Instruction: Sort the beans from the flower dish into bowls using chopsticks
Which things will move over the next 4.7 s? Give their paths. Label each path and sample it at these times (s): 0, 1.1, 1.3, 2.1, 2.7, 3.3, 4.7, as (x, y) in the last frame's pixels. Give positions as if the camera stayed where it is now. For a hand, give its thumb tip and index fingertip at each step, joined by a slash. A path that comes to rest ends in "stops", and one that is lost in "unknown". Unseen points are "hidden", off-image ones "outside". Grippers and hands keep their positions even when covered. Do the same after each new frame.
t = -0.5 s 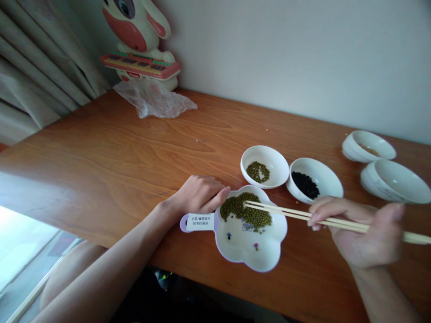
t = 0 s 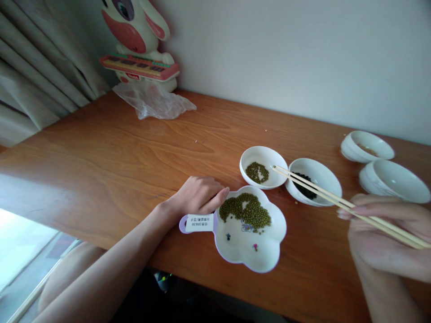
pair of light wooden chopsticks: hidden (333, 224) (322, 229) (308, 244) (308, 243) (318, 245) (314, 241)

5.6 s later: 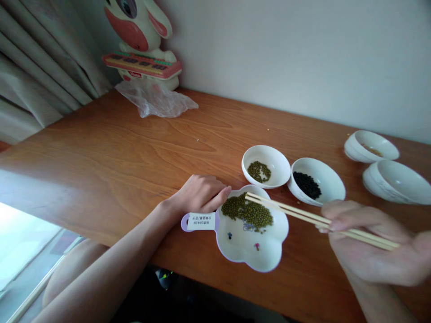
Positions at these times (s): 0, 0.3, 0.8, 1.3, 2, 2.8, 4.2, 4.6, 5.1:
pair of light wooden chopsticks: (331, 225) (350, 207) (336, 233) (332, 231) (332, 229) (338, 228) (343, 218) (342, 215) (336, 236)
right hand: outside/(338, 232) outside/(360, 212) outside/(318, 234) (427, 234)/(309, 229) (411, 226)/(308, 228) (413, 216)/(314, 228) outside/(346, 224) outside/(343, 220) outside/(316, 241)

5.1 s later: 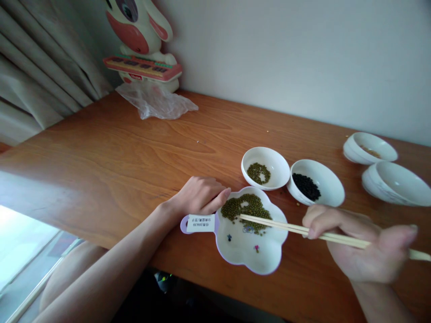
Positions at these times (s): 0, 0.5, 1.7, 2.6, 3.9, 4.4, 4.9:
pair of light wooden chopsticks: (335, 238) (336, 236) (325, 237) (327, 240) hidden (323, 241) (314, 242)
right hand: outside/(316, 243) outside/(329, 241) (417, 231)/(311, 242) outside/(311, 243) unknown

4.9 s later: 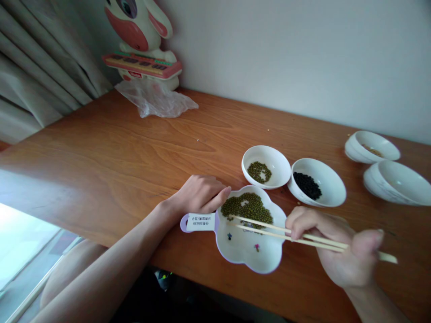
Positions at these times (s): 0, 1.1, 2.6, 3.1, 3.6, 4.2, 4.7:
pair of light wooden chopsticks: (315, 241) (348, 212) (316, 239) (319, 236) (321, 232) stops
right hand: (396, 240)/(295, 244) outside/(359, 220) (400, 234)/(302, 243) unknown

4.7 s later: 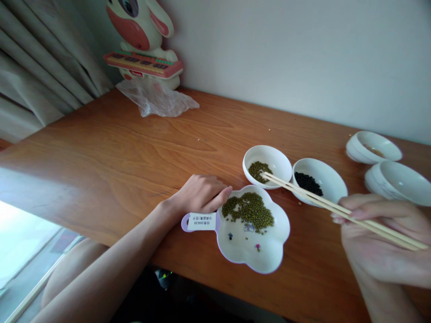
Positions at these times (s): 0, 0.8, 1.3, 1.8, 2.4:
pair of light wooden chopsticks: (334, 233) (336, 234) (334, 235) (330, 235) (351, 216)

